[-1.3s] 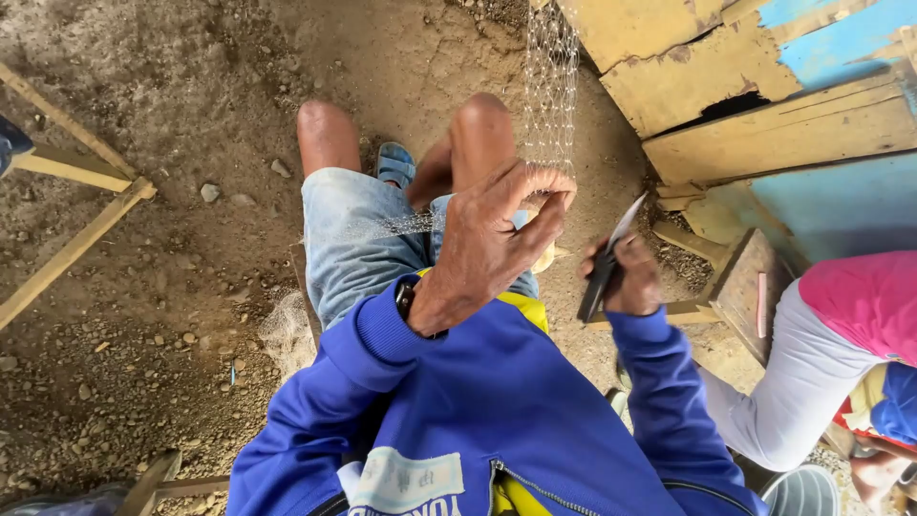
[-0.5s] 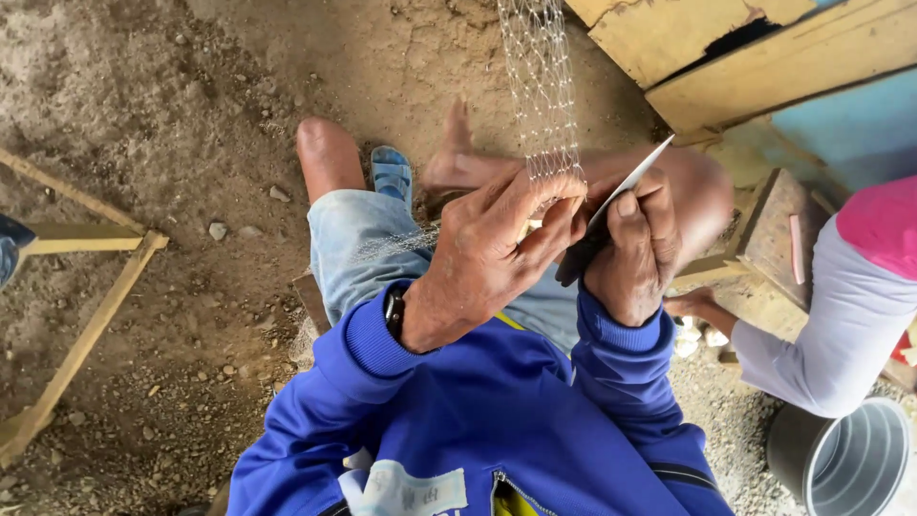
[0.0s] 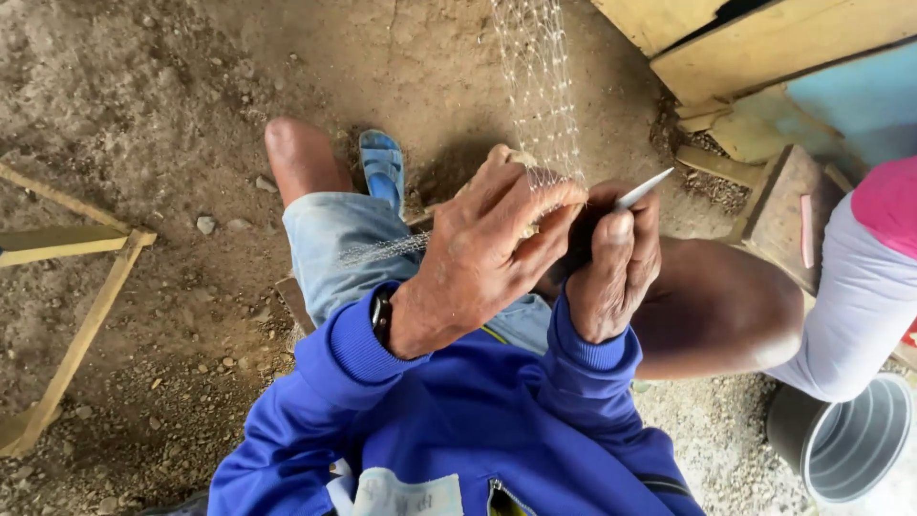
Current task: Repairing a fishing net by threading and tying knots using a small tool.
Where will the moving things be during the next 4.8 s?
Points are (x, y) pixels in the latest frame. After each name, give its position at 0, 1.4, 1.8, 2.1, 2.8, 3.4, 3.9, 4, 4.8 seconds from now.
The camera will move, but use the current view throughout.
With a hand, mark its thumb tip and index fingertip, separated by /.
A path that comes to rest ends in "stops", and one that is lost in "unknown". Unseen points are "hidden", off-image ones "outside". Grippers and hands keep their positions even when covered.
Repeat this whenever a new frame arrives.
small black-handled knife: (619, 205) (628, 162) (635, 177) (631, 184) (631, 179) (611, 192) (628, 180) (632, 178) (665, 185)
white mesh fishing net: (542, 112) (588, 10) (600, 31) (612, 33) (620, 38) (621, 36) (616, 35) stops
left hand: (571, 199)/(571, 201) (645, 133)/(641, 122) (650, 143)/(652, 146) (659, 143)/(661, 147) (659, 146)/(663, 150) (661, 145)/(663, 150) (657, 147)/(663, 149) (660, 147)/(659, 152) (657, 138)/(650, 142)
right hand: (626, 216)/(588, 206) (603, 167)/(655, 140) (651, 167)/(600, 160) (652, 166)/(594, 157) (572, 198)/(659, 172) (558, 205)/(600, 180) (591, 205)/(607, 188) (599, 207)/(607, 191) (690, 180)/(641, 198)

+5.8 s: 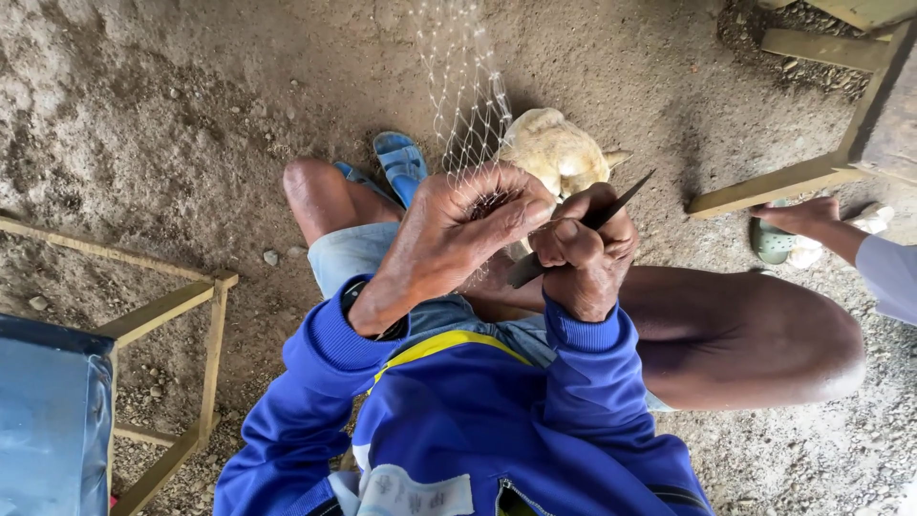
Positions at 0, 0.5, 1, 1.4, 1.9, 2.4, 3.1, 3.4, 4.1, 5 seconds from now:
small black-handled knife: (593, 222) (585, 210) (531, 205) (525, 210) (524, 220) (523, 231) (526, 237) (528, 230) stops
white mesh fishing net: (467, 107) (432, 107) (400, 98) (412, 98) (407, 99) (399, 104) (387, 111) (399, 109) (403, 110) (406, 117)
left hand: (544, 205)/(550, 221) (522, 217)/(531, 217) (494, 201)/(501, 205) (495, 204)/(506, 206) (495, 213)/(508, 218) (492, 232)/(498, 246) (494, 248)/(479, 268) (500, 239)/(493, 241) (503, 237)/(495, 244) (503, 243)/(500, 246)
right hand: (565, 224)/(567, 227) (548, 215)/(559, 222) (510, 237)/(513, 204) (529, 212)/(508, 225) (532, 208)/(504, 240) (529, 212)/(494, 216) (501, 232)/(520, 201) (517, 244)/(528, 200) (528, 214)/(488, 226) (531, 214)/(495, 251)

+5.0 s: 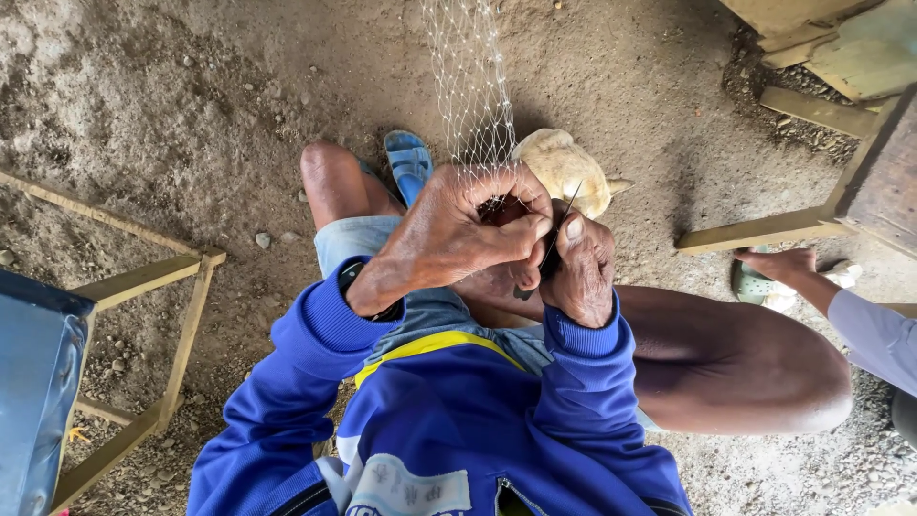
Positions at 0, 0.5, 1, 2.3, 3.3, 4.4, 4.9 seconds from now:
small black-handled knife: (555, 235) (563, 219) (571, 221) (540, 224) (546, 237) (554, 286) (542, 224)
white mesh fishing net: (474, 107) (456, 98) (468, 103) (435, 109) stops
left hand: (548, 242)/(548, 244) (527, 205)/(537, 200) (539, 223)/(546, 209) (516, 224)/(523, 220) (523, 235)/(531, 231) (504, 206)/(518, 201) (517, 213)/(520, 204)
right hand: (568, 220)/(525, 252) (548, 223)/(537, 191) (541, 221)/(542, 217) (522, 232)/(516, 221) (543, 220)/(513, 229) (538, 246)/(504, 286) (509, 225)/(510, 203)

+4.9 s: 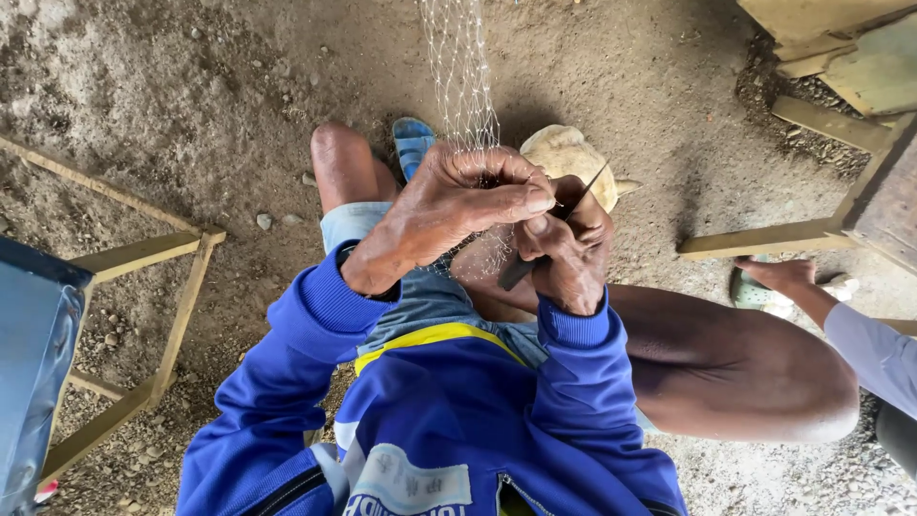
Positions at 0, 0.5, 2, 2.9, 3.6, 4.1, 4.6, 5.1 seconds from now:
small black-handled knife: (563, 218) (570, 220) (508, 241) (420, 285) (424, 300) (446, 286) (391, 327) (449, 289)
white mesh fishing net: (464, 97) (469, 102) (351, 139) (265, 191) (266, 220) (261, 231) (274, 230) (286, 204)
left hand: (545, 205)/(548, 196) (558, 222)/(560, 205) (450, 243)/(449, 240) (349, 303)/(343, 308) (349, 331)/(347, 341) (355, 346)/(350, 358) (350, 328)/(344, 341) (365, 290)/(366, 279)
right hand: (530, 217)/(531, 195) (537, 213)/(541, 205) (490, 257)/(489, 218) (409, 273)/(398, 249) (423, 266)/(398, 265) (458, 261)/(431, 246) (384, 317)/(383, 289) (447, 292)/(437, 261)

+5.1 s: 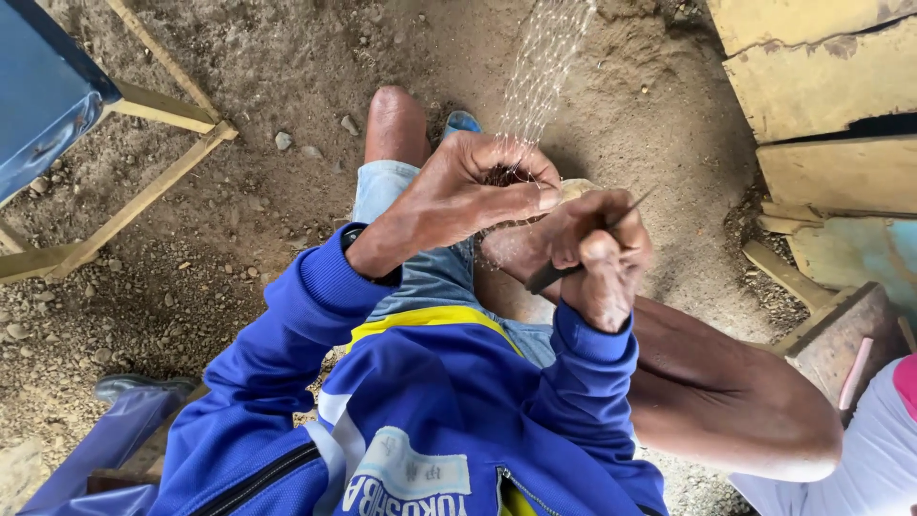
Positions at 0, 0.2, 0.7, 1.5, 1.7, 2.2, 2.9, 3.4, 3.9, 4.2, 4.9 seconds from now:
small black-handled knife: (590, 241) (567, 231) (577, 231) (578, 235) (586, 235) (585, 257) (568, 243) (563, 246) (558, 249) (557, 250) (559, 269)
white mesh fishing net: (534, 93) (536, 96) (528, 105) (551, 106) (551, 110) (546, 114) (557, 120) stops
left hand: (552, 202)/(559, 192) (575, 222)/(578, 212) (553, 232)/(564, 193) (556, 177)/(559, 190) (554, 222)/(558, 207) (549, 220)/(557, 213) (557, 220)/(562, 224) (556, 256)/(555, 248) (557, 256)/(563, 253) (554, 254)/(560, 257) (554, 236)/(560, 238)
right hand: (597, 240)/(583, 214) (540, 233)/(553, 199) (554, 218)/(562, 208) (563, 223)/(565, 215) (564, 223)/(565, 218) (593, 225)/(588, 214) (573, 220)/(524, 255) (573, 226)/(529, 244) (567, 233)/(519, 251) (566, 241)/(516, 259) (575, 273)/(524, 296)

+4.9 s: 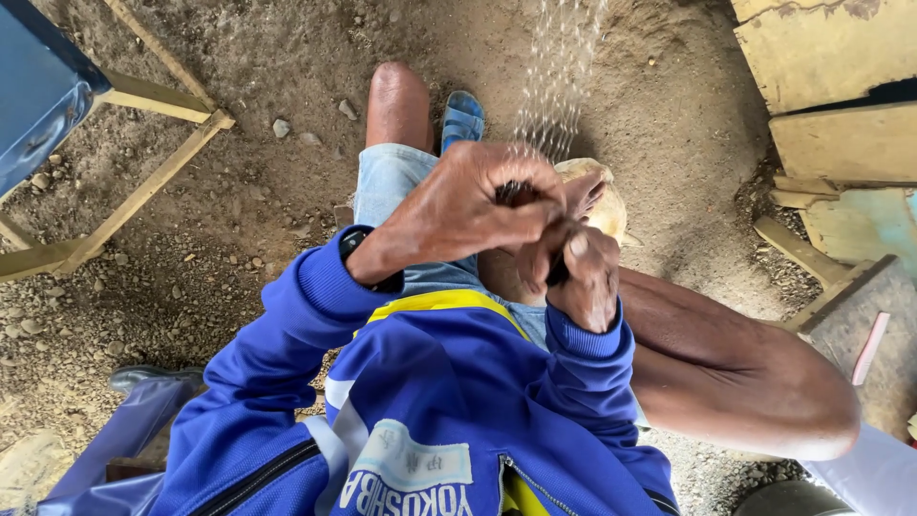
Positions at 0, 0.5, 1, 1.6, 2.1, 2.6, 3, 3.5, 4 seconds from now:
small black-handled knife: (563, 251) (574, 223) (596, 227) (605, 230) (607, 237) (584, 224) (572, 228) (569, 238) (566, 244)
white mesh fishing net: (555, 97) (537, 85) (572, 99) (565, 99) (566, 102) stops
left hand: (556, 217)/(563, 218) (573, 196)/(582, 192) (537, 174)/(559, 143) (550, 185)/(561, 182) (566, 215)/(571, 208) (560, 207)/(568, 208) (561, 207)/(566, 210) (562, 226)/(556, 239) (567, 229)/(564, 241)
right hand: (579, 255)/(527, 279) (544, 212)/(556, 189) (575, 211)/(575, 210) (580, 210)/(582, 215) (570, 214)/(575, 217) (561, 241)/(558, 213) (570, 208)/(542, 213) (589, 214)/(557, 206) (597, 219)/(552, 210)

